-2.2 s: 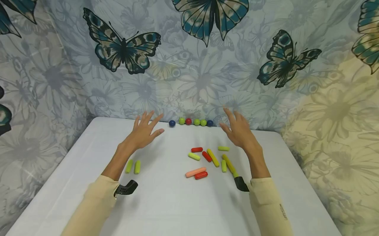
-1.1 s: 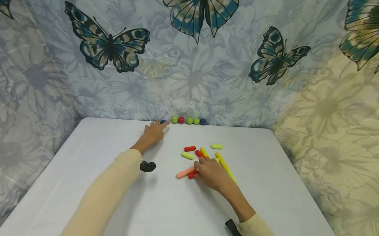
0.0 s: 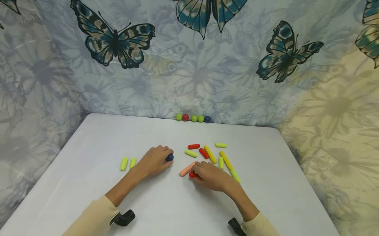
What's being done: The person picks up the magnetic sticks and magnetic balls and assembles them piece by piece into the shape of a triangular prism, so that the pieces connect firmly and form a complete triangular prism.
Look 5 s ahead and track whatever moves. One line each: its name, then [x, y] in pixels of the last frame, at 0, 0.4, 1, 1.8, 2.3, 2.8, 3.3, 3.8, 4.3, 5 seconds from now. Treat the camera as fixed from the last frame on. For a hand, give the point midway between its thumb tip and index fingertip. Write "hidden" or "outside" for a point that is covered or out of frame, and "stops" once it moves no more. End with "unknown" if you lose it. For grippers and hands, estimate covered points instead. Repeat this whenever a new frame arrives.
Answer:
blue magnetic ball: [169, 157] [170, 181] [167, 183] [167, 183] [168, 183] [169, 184] [168, 182] [169, 182] [169, 183] [168, 186]
short red magnetic stick: [193, 175] [185, 182] [179, 184] [180, 185] [180, 186] [181, 185] [181, 185] [182, 184] [182, 185] [181, 187]
blue magnetic ball: [207, 119] [207, 119] [207, 119] [207, 119] [207, 119] [208, 125] [209, 137] [195, 182] [193, 184] [191, 186]
left hand: [177, 158] [179, 184] [180, 187] [180, 186] [181, 188] [182, 187] [182, 186] [182, 185] [182, 185] [180, 189]
right hand: [198, 179] [191, 185] [183, 188] [187, 180] [210, 118] [212, 127] [210, 140] [196, 188] [194, 190] [194, 191]

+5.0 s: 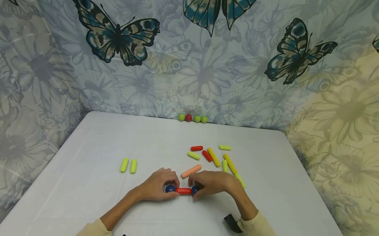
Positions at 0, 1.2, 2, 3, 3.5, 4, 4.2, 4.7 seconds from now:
short red magnetic stick: [207, 156] [209, 167] [197, 181] stops
long peach magnetic stick: [191, 171] [191, 171] [191, 171] [189, 172] [200, 159] stops
green magnetic ball: [204, 119] [204, 119] [204, 119] [204, 119] [204, 119] [204, 122] [205, 126] [200, 154]
right hand: [197, 195] [211, 175] [200, 185] [199, 172] [211, 155] [207, 122] [210, 127] [201, 155]

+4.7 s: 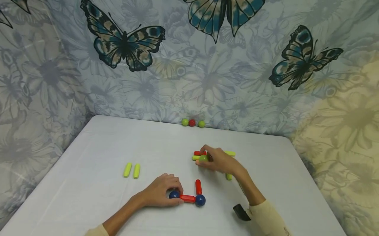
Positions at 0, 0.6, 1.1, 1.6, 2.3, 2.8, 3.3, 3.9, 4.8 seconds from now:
short red magnetic stick: [188, 199] [188, 199] [188, 199] [188, 199] [188, 199] [188, 199] [188, 199] [189, 192] [190, 190]
blue magnetic ball: [200, 200] [200, 200] [200, 200] [198, 199] [197, 198] [197, 197] [198, 196] [201, 192] [202, 191]
short red magnetic stick: [198, 187] [198, 187] [198, 187] [199, 182] [197, 182] [193, 184] [193, 184] [196, 183] [195, 180]
green magnetic ball: [204, 159] [197, 174] [198, 174] [198, 174] [198, 174] [189, 173] [187, 174] [190, 171] [189, 169]
short lime magnetic stick: [137, 171] [137, 171] [137, 171] [152, 175] [173, 180] [180, 182] [182, 181] [184, 180] [184, 179]
left hand: [187, 200] [187, 200] [187, 200] [159, 168] [182, 180] [183, 186] [186, 185] [187, 191] [186, 192]
right hand: [205, 160] [198, 178] [203, 185] [203, 204] [200, 203] [198, 197] [198, 199] [199, 192] [230, 176]

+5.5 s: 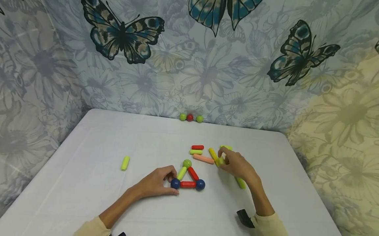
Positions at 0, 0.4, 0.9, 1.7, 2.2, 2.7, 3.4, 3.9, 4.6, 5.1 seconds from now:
short lime magnetic stick: [221, 161] [183, 172] [177, 179] stops
short lime magnetic stick: [241, 183] [241, 183] [241, 183] [241, 183] [240, 183] [232, 169] [202, 178] stops
right hand: [224, 163] [188, 175] [181, 179] [240, 174] [242, 168] [232, 170] [205, 185] [205, 186] [206, 184] [204, 122]

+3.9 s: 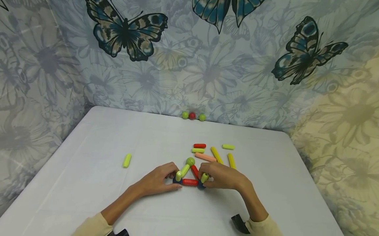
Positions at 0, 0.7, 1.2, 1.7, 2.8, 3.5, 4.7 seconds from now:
green magnetic ball: [202, 117] [202, 117] [202, 117] [202, 123] [205, 144] [208, 174] [207, 174]
right hand: [208, 185] [208, 183] [207, 121] [206, 125] [209, 145] [212, 179] [211, 188]

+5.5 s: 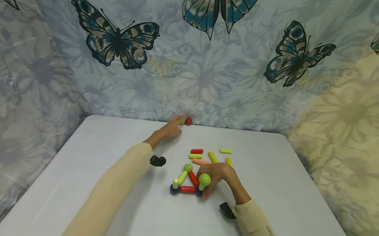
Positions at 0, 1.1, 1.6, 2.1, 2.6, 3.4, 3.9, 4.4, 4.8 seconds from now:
green magnetic ball: [182, 121] [174, 166] [173, 177] [177, 175] stops
short lime magnetic stick: [226, 151] [226, 151] [226, 151] [223, 150] [229, 153] [221, 150] [190, 175] [189, 175] [192, 175]
long yellow magnetic stick: [229, 162] [229, 162] [229, 162] [229, 162] [229, 162] [229, 162] [229, 162] [229, 162] [227, 170]
left hand: [187, 122] [184, 167] [183, 186] [183, 191] stops
right hand: [208, 194] [208, 193] [207, 193] [225, 154] [232, 154] [224, 153] [195, 181] [196, 175] [230, 169]

